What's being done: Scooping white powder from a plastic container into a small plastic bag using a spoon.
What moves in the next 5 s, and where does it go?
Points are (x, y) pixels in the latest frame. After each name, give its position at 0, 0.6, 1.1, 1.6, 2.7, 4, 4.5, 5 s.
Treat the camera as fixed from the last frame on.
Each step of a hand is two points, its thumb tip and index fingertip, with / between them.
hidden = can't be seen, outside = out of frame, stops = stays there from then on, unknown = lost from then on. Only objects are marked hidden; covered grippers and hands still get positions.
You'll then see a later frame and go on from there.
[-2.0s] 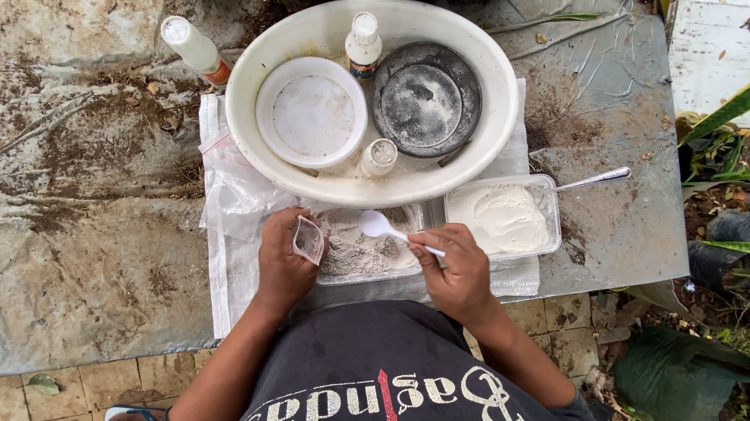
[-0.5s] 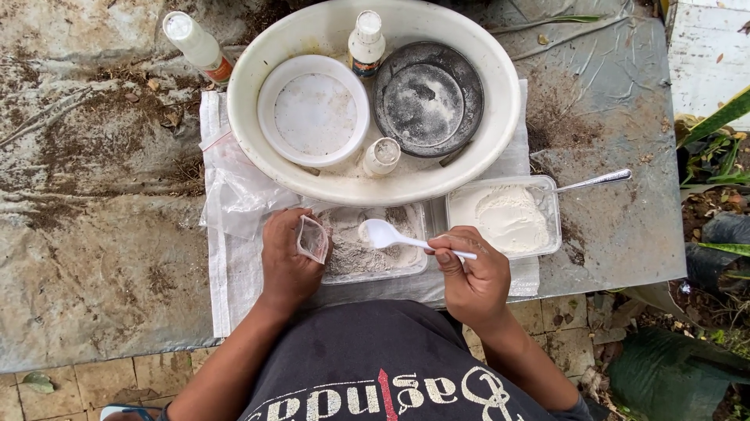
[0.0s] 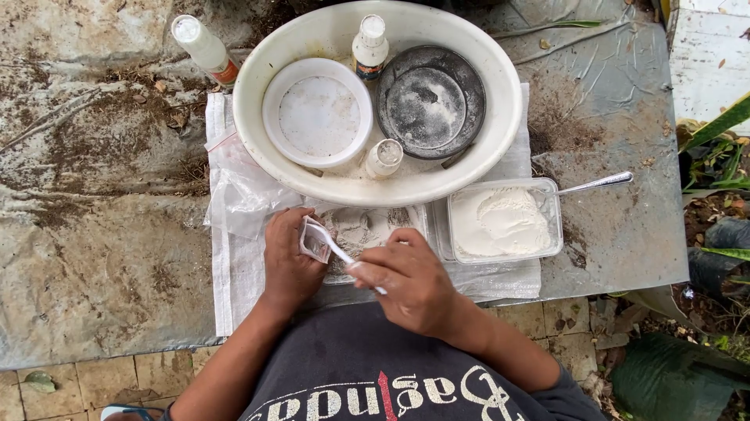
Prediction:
white plastic spoon: (340, 253) (391, 240) (397, 239) (406, 236) (339, 252) (392, 238) (400, 242) (364, 261)
right hand: (354, 282)/(348, 272) (407, 253)/(405, 247) (418, 254)/(410, 248) (424, 252)/(420, 245) (352, 275)/(346, 270) (404, 255)/(402, 248) (431, 252)/(421, 246) (384, 291)/(378, 279)

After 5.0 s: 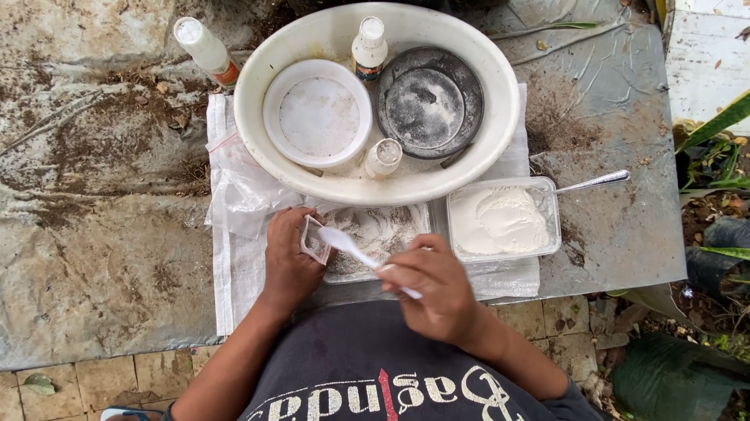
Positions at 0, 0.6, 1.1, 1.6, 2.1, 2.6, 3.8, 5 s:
white plastic spoon: (363, 258) (405, 236) (410, 233) (408, 232) (385, 247) (366, 257) (405, 234) (404, 238)
small clear zip bag: (315, 241) (292, 242) (312, 240) stops
left hand: (337, 239)/(315, 215) (323, 232)/(302, 216) (338, 234)/(316, 214) stops
right hand: (384, 288)/(377, 276) (424, 252)/(418, 243) (419, 249)/(417, 242) (423, 245)/(417, 240) (417, 263)/(405, 256) (385, 289)/(379, 279) (422, 249)/(418, 243) (417, 251)/(413, 246)

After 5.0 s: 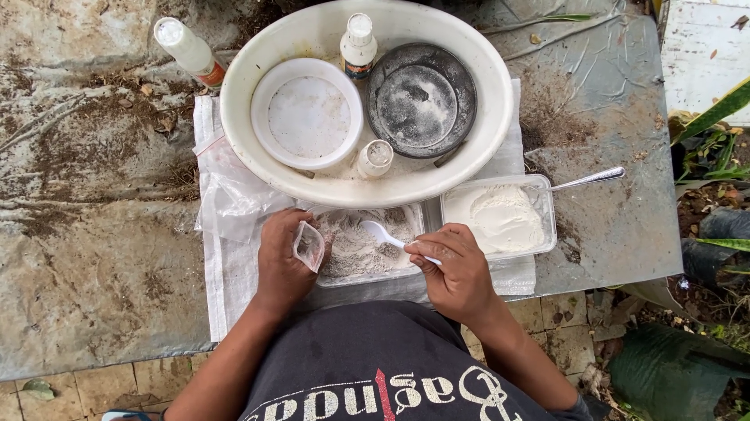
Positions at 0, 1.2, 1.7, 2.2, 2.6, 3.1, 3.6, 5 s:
white plastic spoon: (396, 241) (385, 250) (409, 238) (407, 237) (389, 251) (353, 269) (364, 246) (407, 238)
small clear zip bag: (308, 246) (309, 245) (309, 245) (310, 245) (310, 245) (305, 246) (284, 244) (302, 248)
left hand: (330, 240)/(310, 216) (330, 242)/(309, 216) (332, 242)/(308, 216) (331, 242)/(310, 215) (333, 242)/(310, 216) (325, 245)/(309, 216) (310, 233)/(290, 215) (321, 237)/(307, 220)
right hand: (410, 254)/(406, 249) (401, 265)/(397, 257) (425, 259)/(420, 252) (423, 250)/(418, 244) (419, 264)/(408, 259) (372, 298)/(371, 292) (375, 271)/(371, 264) (419, 261)/(414, 257)

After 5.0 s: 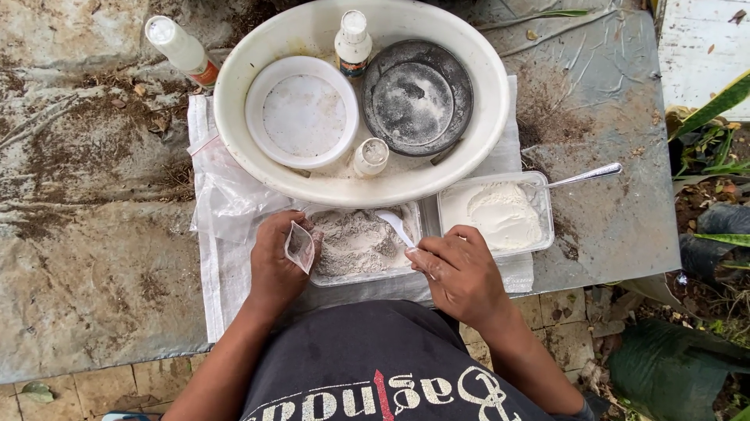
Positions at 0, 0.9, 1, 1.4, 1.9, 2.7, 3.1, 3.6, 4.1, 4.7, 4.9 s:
white plastic spoon: (403, 236) (391, 269) (387, 270) (364, 266) (354, 260) (405, 237) (405, 235) (415, 234) (415, 232) (343, 254) (340, 259)
left hand: (318, 236)/(303, 219) (316, 236)/(302, 220) (317, 236)/(301, 220) (316, 236)/(300, 218) (316, 237)/(301, 219) (330, 242)/(309, 215) stops
right hand: (416, 259)/(410, 256) (407, 284)/(401, 283) (404, 291)/(398, 289) (376, 284)/(366, 280) (365, 277)/(362, 270) (425, 254)/(418, 245) (420, 244)/(415, 240) (435, 242)/(427, 239) (436, 237)/(429, 235) (359, 273)/(353, 268) (355, 288)/(351, 279)

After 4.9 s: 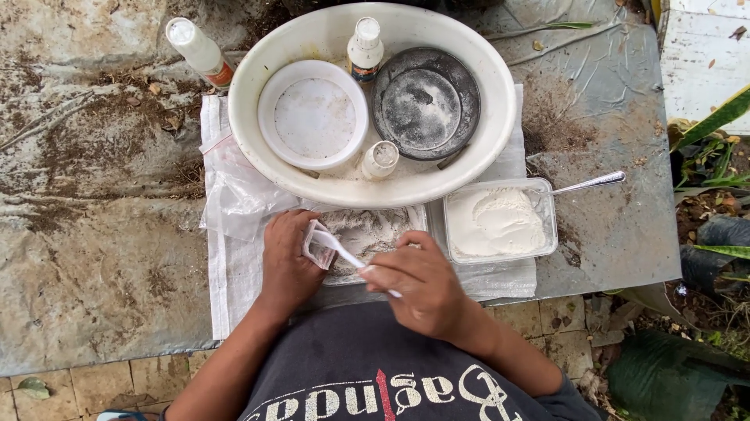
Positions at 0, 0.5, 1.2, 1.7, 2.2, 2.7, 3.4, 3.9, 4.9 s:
white plastic spoon: (352, 258) (403, 235) (401, 247) (391, 252) (410, 239) (414, 242) (391, 241) (406, 238) (349, 254)
small clear zip bag: (319, 246) (293, 243) (316, 243) stops
left hand: (338, 247)/(319, 217) (328, 235)/(307, 220) (337, 241)/(319, 216) stops
right hand: (366, 287)/(361, 278) (418, 250)/(413, 242) (431, 260)/(420, 253) (416, 276)/(408, 265) (426, 254)/(419, 247) (443, 255)/(433, 249) (411, 256)/(404, 248) (424, 257)/(418, 249) (371, 274)/(364, 269)

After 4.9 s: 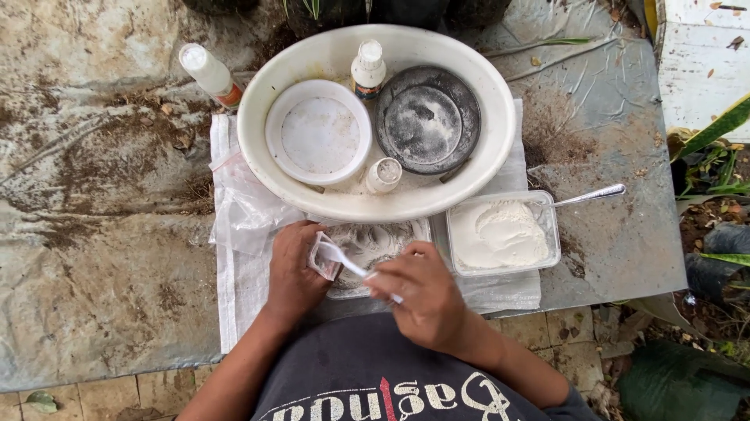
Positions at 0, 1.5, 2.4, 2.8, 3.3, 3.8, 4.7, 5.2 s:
white plastic spoon: (354, 268) (414, 250) (396, 250) (412, 250) (413, 243) (371, 256) (399, 248) (404, 248)
right hand: (376, 287)/(368, 282) (440, 265)/(433, 260) (415, 266)/(409, 259) (429, 267)/(423, 259) (430, 255)/(423, 250) (392, 272)/(388, 264) (417, 265)/(412, 256) (426, 258)/(418, 253)

